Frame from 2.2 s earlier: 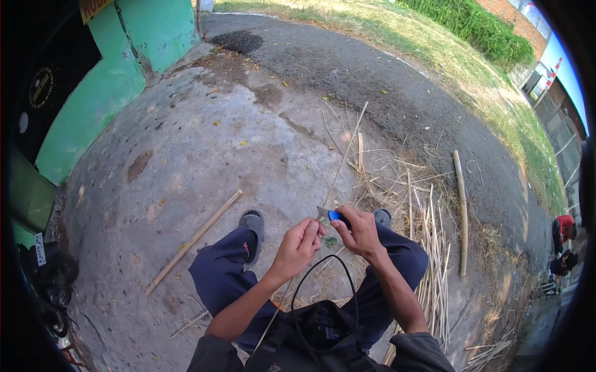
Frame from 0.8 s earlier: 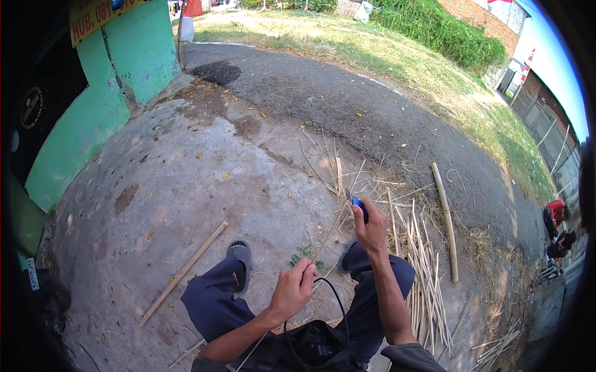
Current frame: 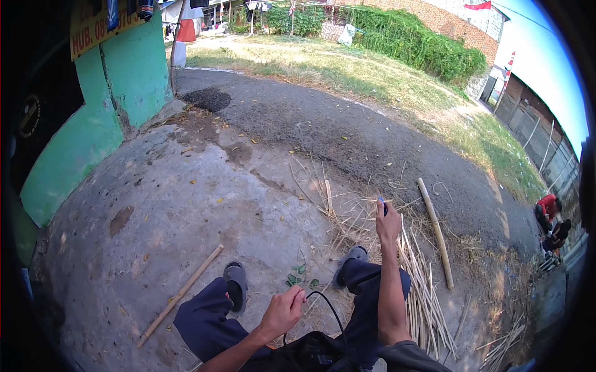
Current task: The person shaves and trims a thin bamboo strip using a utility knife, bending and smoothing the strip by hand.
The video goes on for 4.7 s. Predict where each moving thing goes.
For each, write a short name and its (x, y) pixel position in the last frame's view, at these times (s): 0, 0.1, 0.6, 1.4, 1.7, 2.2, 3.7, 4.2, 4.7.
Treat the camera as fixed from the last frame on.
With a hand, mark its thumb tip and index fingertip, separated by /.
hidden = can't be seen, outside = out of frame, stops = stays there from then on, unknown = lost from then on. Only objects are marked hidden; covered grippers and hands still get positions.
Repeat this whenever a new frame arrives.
thin bamboo strip: (307, 287) (293, 279) (312, 270) (327, 284) (313, 269) (318, 265) (300, 256) (305, 269) (300, 260)
blue utility knife: (383, 206) (375, 209) (383, 206) (426, 215) (363, 222) (360, 221) (313, 254) (333, 240) (314, 256)
left hand: (300, 289)/(299, 294) (291, 283)/(292, 289) (306, 277)/(309, 283) (317, 292)/(318, 297) (307, 274)/(314, 279) (316, 273)/(321, 278) (302, 262)/(305, 268) (307, 272)/(310, 276) (301, 266)/(305, 272)
right hand: (373, 202)/(376, 208) (373, 204)/(375, 210) (370, 199)/(367, 199) (414, 204)/(412, 208) (352, 226)/(355, 223) (341, 220)/(337, 220) (308, 258)/(318, 255) (331, 240)/(337, 244) (309, 261)/(319, 258)

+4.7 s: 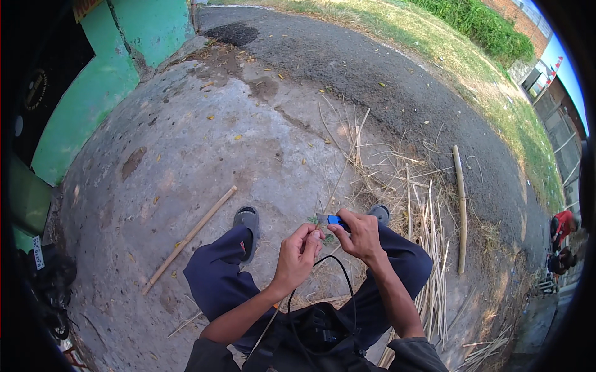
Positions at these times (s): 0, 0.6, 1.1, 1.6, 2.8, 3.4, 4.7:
thin bamboo strip: (318, 225) (323, 235) (322, 231) (324, 225) (329, 242) (311, 229) (326, 242)
blue utility knife: (335, 220) (367, 192) (359, 204) (343, 213) (384, 173) (370, 183) (394, 168)
left hand: (318, 233)/(321, 240) (323, 242)/(324, 245) (322, 239)/(327, 240) (322, 231)/(329, 238) (325, 251)/(322, 253) (307, 236)/(311, 243) (322, 250)/(319, 257)
right hand: (328, 227)/(341, 223) (357, 195)/(367, 201) (356, 206)/(363, 209) (336, 219)/(347, 217) (376, 172)/(380, 177) (365, 186)/(370, 190) (393, 165)/(393, 171)

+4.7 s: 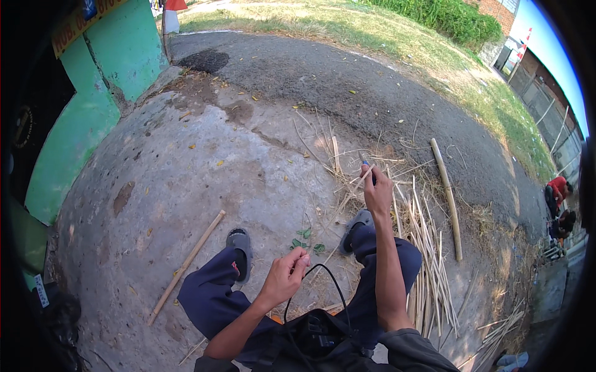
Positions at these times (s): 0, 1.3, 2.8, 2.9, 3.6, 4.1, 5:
thin bamboo strip: (310, 249) (312, 237) (292, 230) (293, 230) (300, 225) (296, 228) (298, 234)
blue utility knife: (367, 170) (342, 200) (347, 186) (347, 187) (343, 200) (315, 222) (322, 212)
left hand: (307, 257)/(306, 264) (310, 243)/(314, 255) (293, 240)/(299, 244) (293, 239)/(299, 243) (301, 232)/(310, 232) (299, 232)/(299, 233) (301, 240)/(295, 242)
right hand: (365, 167)/(367, 174) (336, 203)/(343, 202) (344, 190)/(351, 173) (344, 191)/(351, 174) (345, 204)/(345, 190) (313, 226)/(319, 221) (318, 216)/(327, 213)

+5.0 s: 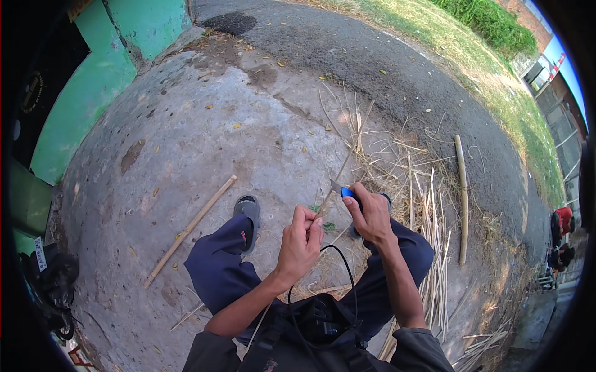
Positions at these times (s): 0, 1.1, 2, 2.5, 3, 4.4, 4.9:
thin bamboo strip: (318, 214) (319, 218) (313, 213) (313, 212) (312, 210) (309, 224) (321, 211)
blue utility knife: (347, 193) (348, 188) (330, 209) (331, 206) (331, 201) (390, 179) (367, 187)
left hand: (321, 220)/(314, 222) (322, 224)/(315, 227) (316, 217)/(310, 221) (315, 218)/(307, 221) (314, 215)/(307, 218) (306, 229)/(306, 231) (319, 217)/(325, 222)
right hand: (343, 198)/(352, 195) (344, 194)/(352, 194) (326, 217)/(339, 213) (326, 213)/(337, 208) (324, 208)/(338, 204) (388, 173)/(391, 181) (368, 190)/(366, 188)

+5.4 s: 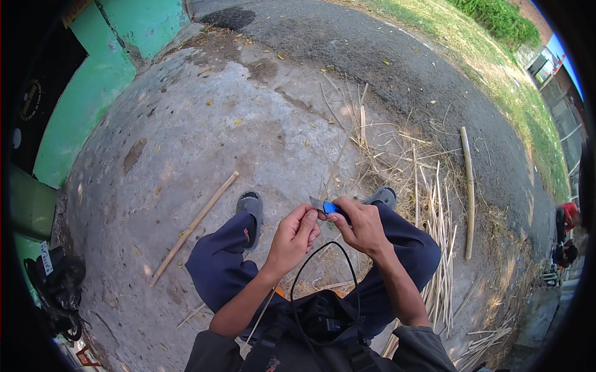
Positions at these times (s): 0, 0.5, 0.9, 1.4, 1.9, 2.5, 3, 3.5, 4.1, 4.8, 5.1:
thin bamboo strip: (316, 209) (318, 214) (316, 212) (316, 213) (322, 224) (319, 218) (329, 212) (328, 213) (317, 208) stops
blue utility knife: (331, 208) (342, 195) (331, 207) (333, 205) (379, 176) (368, 187) (371, 187) (376, 186) (333, 206) (342, 199) (339, 201)
left hand: (315, 211)/(324, 221) (319, 219)/(321, 226) (316, 216)/(319, 219) (317, 218)/(319, 223) (323, 231)/(328, 235) (327, 220)/(332, 220) (326, 218)/(334, 225) (328, 218)/(334, 228) (317, 213)/(320, 219) stops
right hand: (329, 216)/(335, 207) (338, 203)/(344, 198) (330, 215)/(337, 208) (329, 213)/(339, 206) (372, 178)/(370, 179) (344, 189)/(341, 189) (345, 193)/(343, 192) (349, 190)/(349, 189) (328, 213)/(338, 206) (338, 205)/(345, 199) (333, 207)/(341, 201)

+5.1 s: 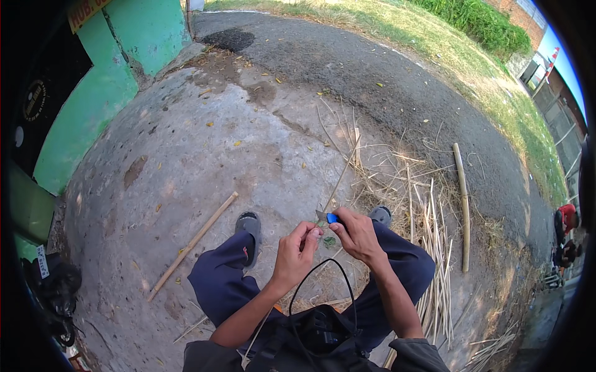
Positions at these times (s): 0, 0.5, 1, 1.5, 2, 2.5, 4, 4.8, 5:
thin bamboo strip: (317, 224) (316, 227) (324, 232) (333, 237) (326, 231) (317, 228) (328, 242) (317, 245) (315, 243)
blue utility knife: (333, 219) (332, 221) (366, 195) (383, 198) (353, 209) (331, 224) (381, 187) (372, 179) hidden
left hand: (316, 232)/(319, 234) (316, 233)/(317, 239) (322, 241)/(325, 240) (332, 247)/(335, 245) (326, 236)/(330, 236) (317, 233)/(319, 236) (326, 251)/(328, 254) (315, 254)/(317, 256) (311, 253)/(315, 255)
right hand: (329, 224)/(336, 219) (328, 226)/(337, 222) (360, 197)/(359, 201) (362, 196)/(359, 195) (350, 211)/(346, 213) (323, 232)/(335, 228) (375, 185)/(382, 192) (374, 174)/(381, 181) (406, 167)/(404, 181)

